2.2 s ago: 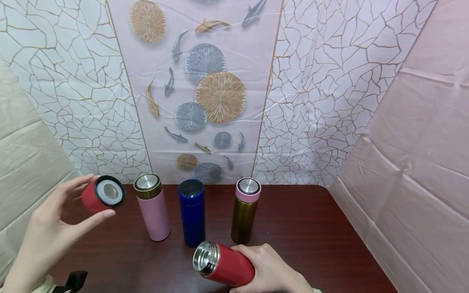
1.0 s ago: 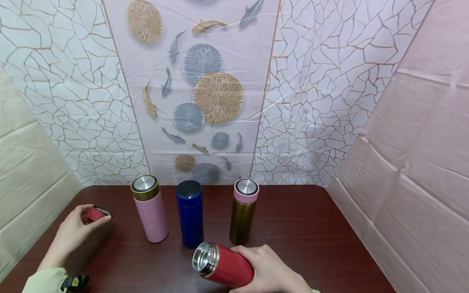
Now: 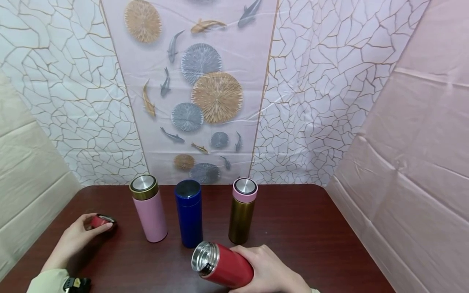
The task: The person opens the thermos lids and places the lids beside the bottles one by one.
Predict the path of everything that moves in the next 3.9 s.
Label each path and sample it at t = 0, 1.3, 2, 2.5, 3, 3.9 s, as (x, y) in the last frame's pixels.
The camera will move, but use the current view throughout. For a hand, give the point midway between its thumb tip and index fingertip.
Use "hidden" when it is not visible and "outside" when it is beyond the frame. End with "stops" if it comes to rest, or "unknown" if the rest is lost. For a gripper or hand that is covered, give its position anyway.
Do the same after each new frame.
red thermos bottle: (224, 265) (233, 255) (278, 210) (297, 203) (300, 204) (302, 207)
right hand: (231, 270) (237, 260) (276, 215) (290, 203) (296, 203) (300, 205)

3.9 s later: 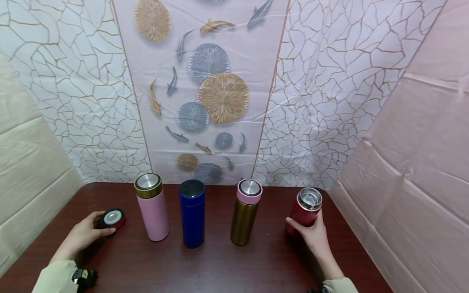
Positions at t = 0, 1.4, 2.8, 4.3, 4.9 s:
gold thermos bottle: (244, 221) (244, 221) (244, 221) (246, 228) (249, 243)
pink thermos lid with steel top: (249, 190) (249, 190) (249, 190) (252, 198) (241, 218)
left hand: (117, 219) (117, 218) (140, 195) (198, 234) (202, 238)
right hand: (303, 209) (306, 201) (297, 198) (247, 223) (246, 242)

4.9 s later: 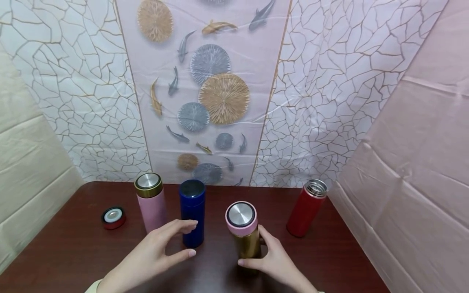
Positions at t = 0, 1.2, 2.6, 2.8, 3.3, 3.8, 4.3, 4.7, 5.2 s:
gold thermos bottle: (248, 243) (235, 284) (229, 278) (229, 275) (231, 262) (232, 281) (228, 280) (226, 272) (223, 268)
pink thermos lid with steel top: (241, 218) (198, 281) (198, 275) (199, 270) (203, 251) (200, 279) (195, 278) (193, 264) (190, 256)
left hand: (202, 238) (208, 283) (212, 273) (214, 268) (218, 253) (214, 278) (209, 278) (207, 266) (202, 260)
right hand: (246, 243) (228, 285) (225, 279) (228, 273) (233, 265) (227, 283) (224, 282) (224, 275) (225, 270)

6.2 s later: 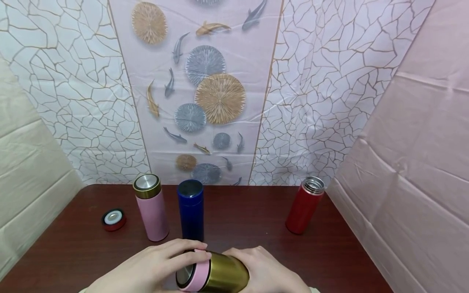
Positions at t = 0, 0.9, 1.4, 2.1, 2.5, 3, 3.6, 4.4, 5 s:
pink thermos lid with steel top: (193, 272) (188, 271) (193, 263) (190, 268) (189, 269) (190, 265) (192, 264) (186, 265) (190, 260)
left hand: (206, 276) (197, 267) (211, 271) (208, 269) (207, 268) (210, 263) (205, 267) (198, 265) (207, 256)

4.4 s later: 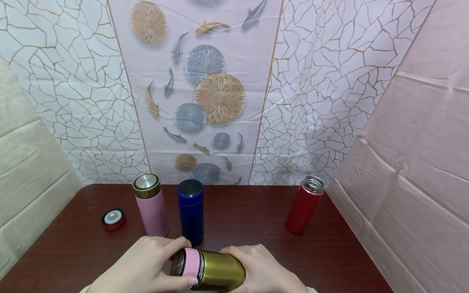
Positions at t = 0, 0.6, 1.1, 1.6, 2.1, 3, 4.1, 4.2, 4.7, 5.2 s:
gold thermos bottle: (221, 271) (224, 267) (226, 268) (223, 266) (222, 266) (222, 263) (223, 261) stops
pink thermos lid with steel top: (186, 265) (190, 260) (192, 264) (189, 261) (187, 258) (172, 245) (110, 195) (102, 191) (70, 192) (68, 204)
left hand: (198, 265) (207, 256) (207, 266) (202, 259) (199, 259) (188, 248) (123, 195) (115, 191) (83, 188) (82, 203)
right hand: (224, 271) (226, 269) (227, 271) (226, 270) (226, 269) (230, 267) (231, 266) stops

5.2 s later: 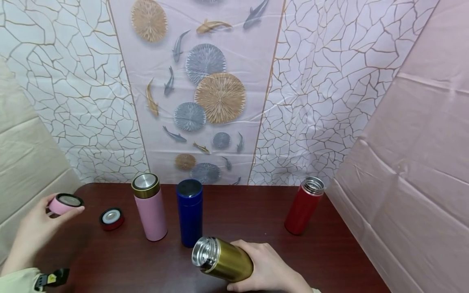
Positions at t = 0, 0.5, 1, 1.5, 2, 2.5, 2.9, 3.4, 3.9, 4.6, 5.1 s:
gold thermos bottle: (224, 260) (223, 259) (223, 260) (222, 261) (223, 261) (224, 256) (237, 235) (267, 211) (271, 209) stops
pink thermos lid with steel top: (66, 203) (74, 218) (77, 226) (78, 228) stops
left hand: (80, 202) (88, 217) (89, 224) stops
right hand: (231, 265) (231, 264) (231, 265) (231, 266) (231, 266) (232, 262) (239, 242) (261, 212) (267, 207) (269, 205) (270, 202)

